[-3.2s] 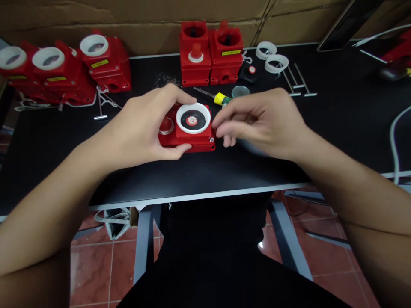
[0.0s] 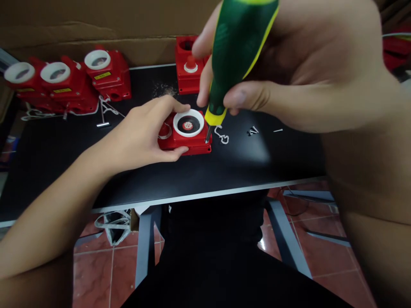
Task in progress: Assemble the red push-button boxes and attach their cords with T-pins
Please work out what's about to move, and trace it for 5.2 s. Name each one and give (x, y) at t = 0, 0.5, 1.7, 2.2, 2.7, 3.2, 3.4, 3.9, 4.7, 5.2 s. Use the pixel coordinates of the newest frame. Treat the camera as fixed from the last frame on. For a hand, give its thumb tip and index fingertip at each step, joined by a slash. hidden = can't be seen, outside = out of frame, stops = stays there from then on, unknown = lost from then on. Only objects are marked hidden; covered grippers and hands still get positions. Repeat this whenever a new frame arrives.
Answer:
green and yellow screwdriver: (230, 64) (232, 72) (227, 65) (228, 75) (225, 74) (215, 78) (218, 77) (248, 75) (232, 77) (236, 75)
small silver screw: (207, 142) (209, 142) (211, 143) (212, 144) (212, 144) (213, 144) (214, 144) (213, 144) (212, 144) (215, 144)
left hand: (185, 148)/(185, 120) (186, 148)/(184, 119) (196, 145)/(185, 121) (196, 148)/(186, 121) (191, 147)/(187, 119) (194, 147)/(186, 120) (193, 148)/(188, 119) stops
right hand: (209, 103)/(197, 66) (209, 124)/(210, 90) (210, 124)/(214, 116) (206, 136)/(215, 108) (211, 133)/(210, 114) (212, 144)/(208, 104) (218, 144)/(211, 126) (204, 152)/(220, 113) (209, 150)/(213, 119) (213, 134)/(216, 118)

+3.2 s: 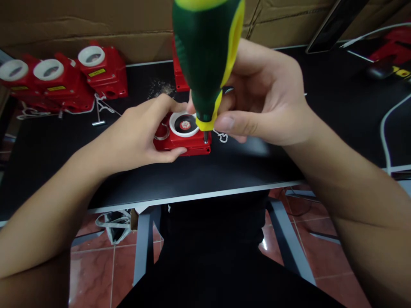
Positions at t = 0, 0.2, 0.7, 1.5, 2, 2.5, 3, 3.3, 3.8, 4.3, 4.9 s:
green and yellow screwdriver: (206, 68) (209, 67) (244, 66) (227, 68) (230, 65) (225, 63) (222, 59) (228, 64) (245, 67) (239, 70) (243, 67)
right hand: (205, 143)/(199, 99) (211, 142)/(203, 122) (197, 151)/(215, 109) (201, 149)/(208, 116) (205, 132)/(208, 114) (201, 145)/(211, 108) (200, 114)/(197, 107) (196, 130)/(213, 118) (202, 141)/(205, 112) (208, 140)/(209, 125) (220, 133)/(207, 126)

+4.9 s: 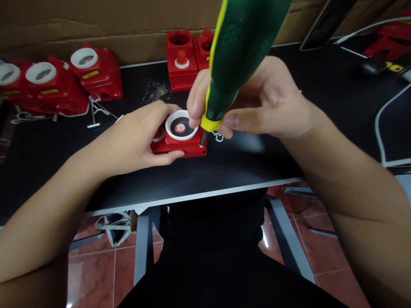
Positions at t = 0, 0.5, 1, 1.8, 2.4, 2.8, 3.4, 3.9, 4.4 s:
green and yellow screwdriver: (231, 67) (237, 74) (218, 74) (230, 65) (239, 71) (214, 76) (228, 67) (218, 61) (231, 62)
right hand: (212, 133)/(199, 126) (195, 153)/(205, 125) (206, 130)/(190, 110) (215, 127)/(194, 102) (202, 149)/(199, 91) (204, 137)/(206, 125) (199, 140)/(209, 92) (197, 130)/(192, 92) (197, 133)/(201, 71)

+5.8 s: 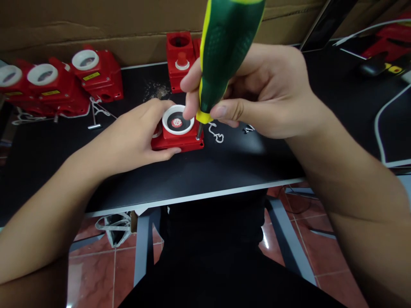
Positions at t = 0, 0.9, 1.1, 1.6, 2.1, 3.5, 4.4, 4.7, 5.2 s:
green and yellow screwdriver: (219, 62) (223, 72) (219, 69) (216, 68) (219, 67) (222, 65) (213, 63) (213, 64) (219, 60)
right hand: (204, 128)/(184, 93) (207, 129)/(189, 111) (201, 134)/(199, 112) (187, 143)/(208, 94) (192, 134)/(186, 99) (189, 130)/(214, 98) (189, 129)/(210, 106) (191, 126)/(210, 97) (188, 133)/(170, 94)

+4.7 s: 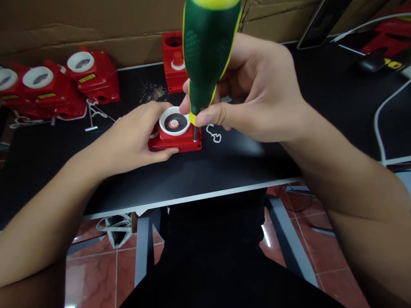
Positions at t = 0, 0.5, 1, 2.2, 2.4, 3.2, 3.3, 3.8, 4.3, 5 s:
red push-button box with white ring: (173, 132) (173, 130) (172, 130) (173, 130) (174, 130) (177, 135) (179, 138) stops
green and yellow screwdriver: (205, 64) (212, 60) (211, 59) (247, 104) (249, 103) (248, 102) (244, 98) (216, 112) (215, 107) (249, 33)
small silver screw: (195, 140) (196, 138) (196, 136) (195, 137) (196, 137) (198, 144) (200, 147) (202, 152) stops
small silver screw: hidden hidden hidden (252, 125) (255, 125) hidden hidden hidden hidden (201, 122)
left hand: (175, 148)/(175, 120) (176, 148)/(176, 119) (175, 148)/(175, 118) (175, 147)/(179, 117) (176, 147)/(179, 118) (180, 153)/(183, 121) (181, 154)/(186, 123) stops
right hand: (186, 128)/(204, 98) (183, 135)/(163, 95) (178, 129)/(186, 96) (246, 120)/(256, 121) (243, 123)/(250, 120) (250, 119)/(254, 115) (246, 118)/(251, 109) (209, 127)/(208, 124) (201, 125)/(214, 119) (221, 25)/(224, 67)

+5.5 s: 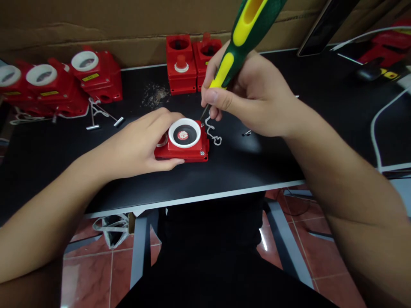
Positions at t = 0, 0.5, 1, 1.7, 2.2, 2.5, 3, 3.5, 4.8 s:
green and yellow screwdriver: (236, 50) (233, 51) (231, 52) (238, 51) (241, 50) (232, 49) (222, 50) (225, 43) (231, 51)
right hand: (190, 113)/(209, 86) (191, 112)/(208, 92) (192, 108)/(209, 88) (198, 103)/(212, 82) (203, 87)/(199, 54) (202, 104)/(201, 90) (186, 119)/(197, 102) (211, 79)/(207, 62) (205, 99)/(214, 71)

